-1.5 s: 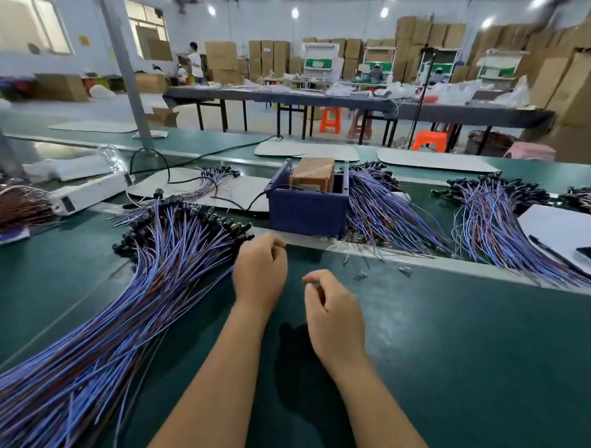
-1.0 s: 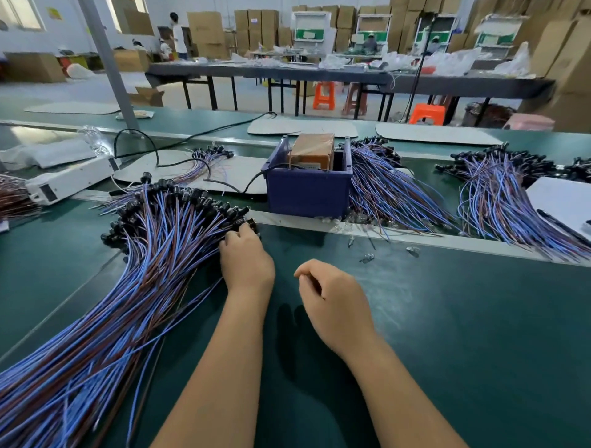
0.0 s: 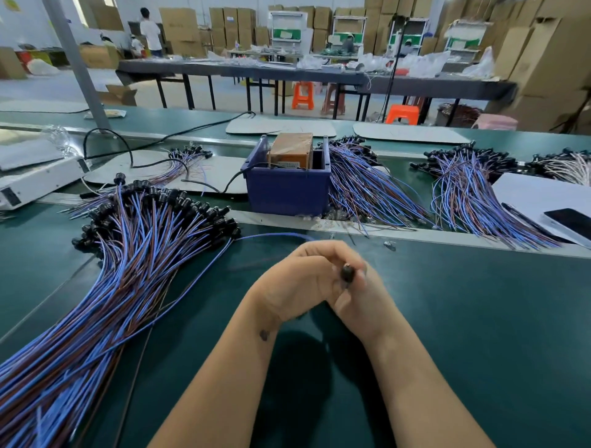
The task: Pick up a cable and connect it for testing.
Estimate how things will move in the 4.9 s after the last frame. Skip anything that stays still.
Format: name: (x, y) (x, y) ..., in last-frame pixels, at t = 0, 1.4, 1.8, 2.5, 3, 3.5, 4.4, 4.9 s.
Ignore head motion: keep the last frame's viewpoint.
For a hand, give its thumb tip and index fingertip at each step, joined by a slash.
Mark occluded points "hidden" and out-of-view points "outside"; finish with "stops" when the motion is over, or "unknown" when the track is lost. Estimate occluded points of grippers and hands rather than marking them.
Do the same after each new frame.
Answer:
blue and brown cable with bulb socket: (272, 235) (305, 278) (311, 284) (295, 282) (277, 284) (268, 279) (265, 284) (265, 285)
left hand: (353, 280)/(367, 270) (305, 241)/(326, 221) (309, 245)/(316, 240) (283, 239)/(293, 240) (268, 230)/(276, 238) (255, 234)/(264, 236) (245, 235)/(254, 235) (244, 234)/(253, 235)
right hand: (319, 246)/(312, 253) (300, 249)/(297, 248) (322, 242)/(324, 237) (325, 235)/(320, 222) (338, 244)/(327, 227) (336, 245)/(325, 229) (334, 247)/(323, 232) (333, 247)/(322, 232)

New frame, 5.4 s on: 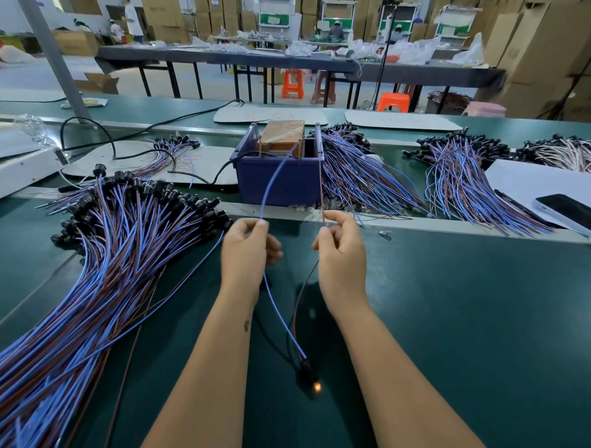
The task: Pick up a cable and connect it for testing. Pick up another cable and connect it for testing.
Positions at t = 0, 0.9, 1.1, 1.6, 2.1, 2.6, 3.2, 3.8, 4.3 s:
blue and brown cable with bulb socket: (266, 275) (311, 224) (354, 241) (524, 351) outside (552, 301) stops
blue and brown cable with bulb socket: hidden hidden hidden hidden hidden hidden (187, 294) (257, 246) (306, 226)
left hand: (260, 222)/(267, 226) (289, 219)/(291, 222) (334, 252)/(338, 254) (470, 337)/(479, 327) (563, 398)/(590, 405) (297, 237)/(308, 238) (221, 245)/(221, 227) (334, 251)/(346, 251) (274, 217)/(294, 226)
right hand: (325, 229)/(321, 217) (350, 217)/(332, 214) (382, 218)/(366, 228) (458, 259)/(460, 273) (542, 283)/(551, 268) (334, 245)/(329, 244) (291, 254)/(279, 259) (340, 215)/(298, 225) (313, 239)/(310, 238)

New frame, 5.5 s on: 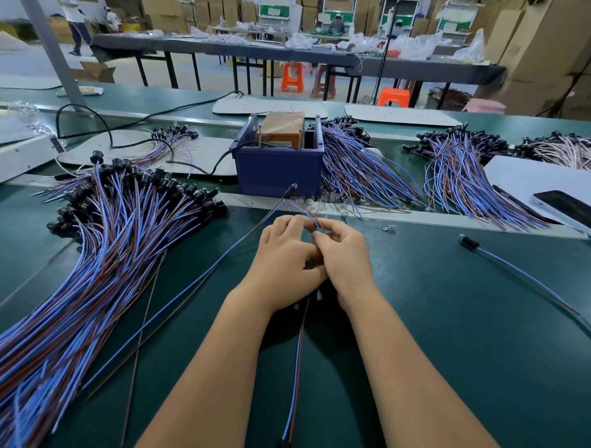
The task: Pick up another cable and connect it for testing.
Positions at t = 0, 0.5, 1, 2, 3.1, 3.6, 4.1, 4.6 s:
blue and brown cable with bulb socket: (307, 303) (334, 303) (333, 290) (266, 283) (259, 267) (258, 264) stops
blue and brown cable with bulb socket: (199, 280) (176, 256) stops
left hand: (327, 262)/(326, 262) (247, 236)/(235, 224) (336, 248)/(348, 252) (260, 216)/(265, 217) (239, 219)/(255, 217) (236, 218)/(253, 218) (235, 218)/(252, 219) (234, 218)/(247, 213)
right hand: (313, 233)/(305, 222) (340, 225)/(326, 225) (332, 213)/(318, 209) (332, 225)/(318, 218) (335, 231)/(323, 216) (337, 226)/(327, 212) stops

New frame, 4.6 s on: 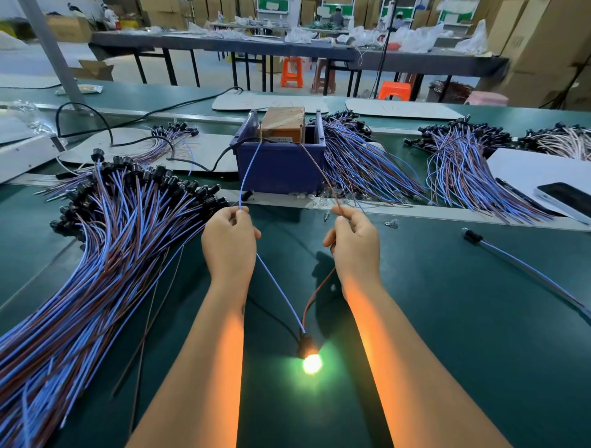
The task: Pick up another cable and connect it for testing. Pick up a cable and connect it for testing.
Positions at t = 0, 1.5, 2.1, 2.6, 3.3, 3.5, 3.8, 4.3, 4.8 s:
blue and brown cable with bulb socket: (260, 258) (310, 210) (393, 246) (472, 296) (547, 309) stops
left hand: (236, 214)/(249, 209) (275, 210)/(271, 212) (383, 287)/(385, 285) (457, 334)/(488, 331) (424, 285)/(445, 287) (320, 245)/(336, 248) (246, 236)/(233, 222) (251, 227)/(233, 216) (249, 218)/(251, 205)
right hand: (342, 219)/(331, 206) (357, 203)/(343, 200) (400, 204)/(387, 214) (449, 237)/(450, 247) (433, 249)/(428, 233) (345, 240)/(339, 226) (277, 250)/(272, 248) (288, 247)/(281, 249) (292, 244)/(283, 248)

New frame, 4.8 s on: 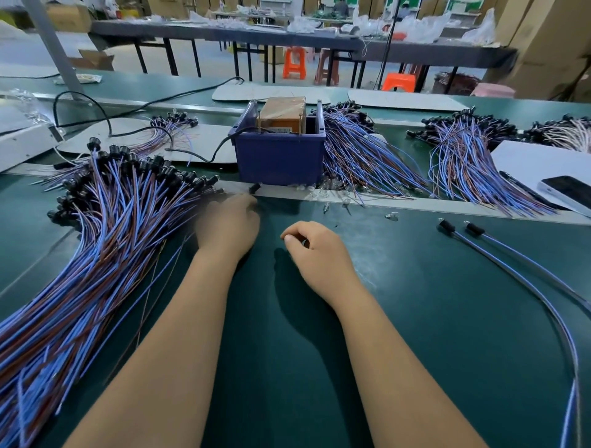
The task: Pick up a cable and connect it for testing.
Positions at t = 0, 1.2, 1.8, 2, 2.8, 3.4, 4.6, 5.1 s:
blue and brown cable with bulb socket: (180, 251) (358, 216) (303, 247) (304, 253) (274, 258) (273, 255) stops
left hand: (247, 209)/(250, 196) (342, 232)/(348, 264) (294, 210)/(310, 211) (299, 219)/(310, 206) (266, 211)/(277, 205) (263, 214)/(272, 209) (261, 214)/(270, 207) (261, 213)/(268, 205)
right hand: (290, 235)/(280, 239) (356, 197)/(339, 203) (297, 233)/(298, 241) (308, 217)/(307, 227) (315, 214)/(309, 222) (322, 207)/(314, 212) (324, 206)/(316, 212) (328, 206)/(319, 210)

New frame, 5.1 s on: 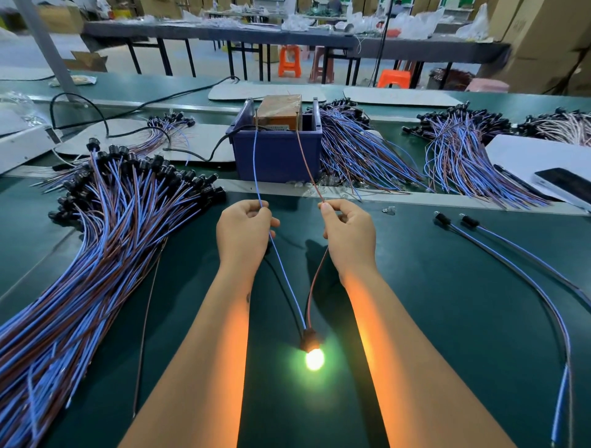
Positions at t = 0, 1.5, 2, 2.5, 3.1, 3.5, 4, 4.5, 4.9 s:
blue and brown cable with bulb socket: (274, 248) (309, 205) (420, 280) (543, 328) (538, 284) stops
blue and brown cable with bulb socket: hidden hidden hidden hidden hidden hidden hidden (153, 248) (190, 220)
left hand: (261, 210)/(268, 202) (290, 209)/(286, 209) (410, 298)/(422, 299) (535, 378)/(541, 361) (366, 229)/(370, 238) (255, 212)/(263, 216) (224, 217)/(214, 214) (222, 213)/(215, 201) (267, 200)/(281, 191)
right hand: (327, 202)/(318, 205) (361, 194)/(343, 199) (392, 208)/(395, 223) (470, 245)/(484, 249) (387, 226)/(387, 222) (281, 234)/(285, 233) (285, 233)/(283, 240) (285, 233)/(282, 240) (308, 209)/(291, 211)

